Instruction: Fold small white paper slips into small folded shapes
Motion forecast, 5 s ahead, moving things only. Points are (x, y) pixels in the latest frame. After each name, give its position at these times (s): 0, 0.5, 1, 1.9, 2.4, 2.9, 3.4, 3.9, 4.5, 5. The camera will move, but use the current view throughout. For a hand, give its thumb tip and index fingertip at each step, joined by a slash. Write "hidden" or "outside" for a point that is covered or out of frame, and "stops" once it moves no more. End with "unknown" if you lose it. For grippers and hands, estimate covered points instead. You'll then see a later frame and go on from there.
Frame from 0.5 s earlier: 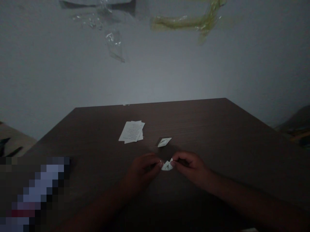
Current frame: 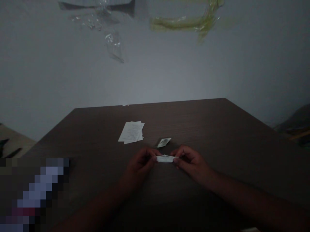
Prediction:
small white paper boat: (166, 159) (167, 164) (167, 164) (165, 166) (166, 169) (165, 169) (165, 167) (166, 166) (163, 168) (163, 165)
left hand: (157, 157)/(155, 160) (162, 167)/(164, 167) (165, 168)/(162, 164) (160, 173)/(163, 177) (160, 179)/(165, 178) (161, 179)/(167, 168) (160, 179)/(165, 168) (158, 182)/(164, 176) (154, 193)/(160, 182) (156, 194)/(163, 182)
right hand: (170, 159)/(176, 161) (169, 165)/(173, 168) (166, 167)/(172, 163) (165, 165)/(165, 167) (166, 173)/(165, 169) (171, 173)/(166, 171) (167, 173)/(163, 163) (165, 177)/(162, 159) (164, 176)/(162, 160) (162, 165)/(161, 154)

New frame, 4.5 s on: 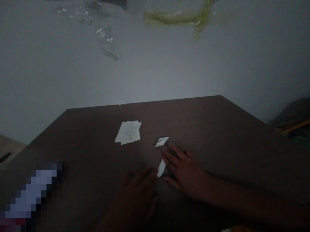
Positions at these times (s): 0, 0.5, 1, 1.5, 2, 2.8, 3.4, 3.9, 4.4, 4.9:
left hand: (153, 194)/(159, 182) (155, 194)/(161, 182) (151, 189)/(158, 186) (153, 170)/(162, 166) (154, 166)/(159, 164) (154, 166)/(159, 168) (156, 170)/(158, 173) (157, 170)/(157, 173) (156, 166)/(162, 171) (155, 166)/(162, 170)
right hand: (163, 176)/(160, 159) (160, 165)/(159, 153) (167, 154)/(163, 153) (163, 170)/(159, 164) (165, 163)/(162, 161) (165, 163)/(163, 165) (165, 164)/(164, 167) (165, 164)/(165, 168) (165, 165)/(165, 164) (165, 164)/(164, 163)

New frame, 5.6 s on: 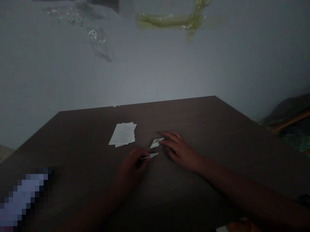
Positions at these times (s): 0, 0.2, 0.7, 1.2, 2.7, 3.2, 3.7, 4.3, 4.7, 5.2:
small white paper boat: (151, 156) (150, 155) (146, 153) (146, 154) (154, 163) (155, 159) (156, 162) (155, 160) (158, 160) (155, 161)
small white paper boat: (156, 142) (157, 143) (158, 146) (157, 154) (159, 160) (160, 156) (160, 158) (160, 157) (159, 159) (156, 160)
left hand: (146, 159)/(150, 159) (145, 158)/(147, 157) (143, 155)/(143, 153) (143, 156)/(145, 153) (150, 166)/(155, 162) (151, 163)/(155, 160) (150, 162)/(158, 162) (151, 165)/(159, 158) (151, 165)/(160, 163) (149, 164)/(157, 162)
right hand: (167, 149)/(157, 144) (166, 150)/(156, 145) (166, 149)/(158, 145) (164, 157)/(159, 160) (162, 165)/(158, 167) (161, 155)/(163, 155) (161, 152)/(164, 154) (161, 154)/(163, 154) (164, 162)/(159, 162) (162, 162)/(158, 164)

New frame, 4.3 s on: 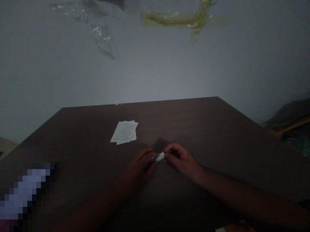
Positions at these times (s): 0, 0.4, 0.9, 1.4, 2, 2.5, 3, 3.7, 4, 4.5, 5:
small white paper boat: (155, 159) (158, 159) (155, 160) (157, 161) (157, 159) (159, 160) (159, 160) (160, 161) (159, 160) (161, 161) (162, 166)
small white paper boat: (160, 157) (159, 158) (156, 159) (157, 161) (157, 159) (159, 160) (159, 160) (160, 161) (159, 160) (161, 161) (162, 166)
left hand: (151, 163)/(159, 157) (151, 164)/(160, 162) (149, 162)/(157, 161) (150, 163)/(156, 166) (148, 163)/(156, 161) (148, 163)/(157, 165) (148, 164)/(156, 163) (150, 163)/(156, 167) (150, 164)/(156, 167) (153, 165)/(159, 166) (156, 168)/(162, 168)
right hand: (162, 154)/(163, 154) (164, 161)/(159, 162) (162, 161)/(158, 163) (161, 164)/(159, 165) (164, 160)/(161, 163) (164, 163)/(163, 162) (166, 163)/(164, 164) (165, 161)/(165, 167) (164, 162)/(165, 166) (162, 165)/(160, 165) (165, 165)/(163, 168)

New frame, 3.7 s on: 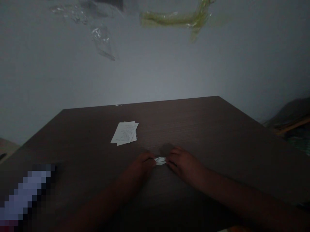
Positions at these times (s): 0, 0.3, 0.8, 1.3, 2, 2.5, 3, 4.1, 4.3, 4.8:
small white paper boat: (160, 161) (160, 161) (161, 161) (162, 166) (160, 165) (161, 165) (163, 162) (168, 135) stops
small white paper boat: (160, 161) (160, 161) (161, 161) (162, 166) (160, 165) (161, 165) (163, 162) (168, 135) stops
white printed paper slip: (125, 132) (125, 132) (125, 132) (125, 132) (125, 132) (125, 132) (125, 132) (125, 132) (128, 133) (155, 162)
left hand: (150, 163)/(156, 167) (151, 165)/(157, 167) (153, 166)/(160, 167) (156, 169)/(163, 168) (156, 169)/(161, 163) (157, 168)/(162, 162) (156, 166)/(162, 163) (128, 142)/(130, 145) (131, 143)/(133, 145) (154, 169)/(157, 166)
right hand: (165, 162)/(166, 168) (164, 162)/(166, 167) (163, 166)/(161, 165) (166, 166)/(163, 168) (165, 164)/(162, 166) (165, 165)/(163, 164) (166, 166)/(161, 164) (173, 147)/(168, 139) (170, 154)/(163, 145) (166, 169)/(158, 171)

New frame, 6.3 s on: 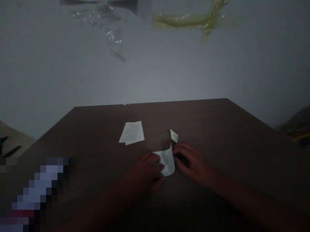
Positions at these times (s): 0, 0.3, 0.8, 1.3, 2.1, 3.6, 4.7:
left hand: (160, 178)/(164, 171) (161, 181)/(167, 172) (155, 170)/(163, 168) (154, 167)/(161, 166) (152, 170)/(160, 169) stops
right hand: (175, 159)/(171, 157) (173, 169)/(165, 170) (174, 168)/(165, 169) (171, 172)/(163, 170) (170, 176)/(162, 172) stops

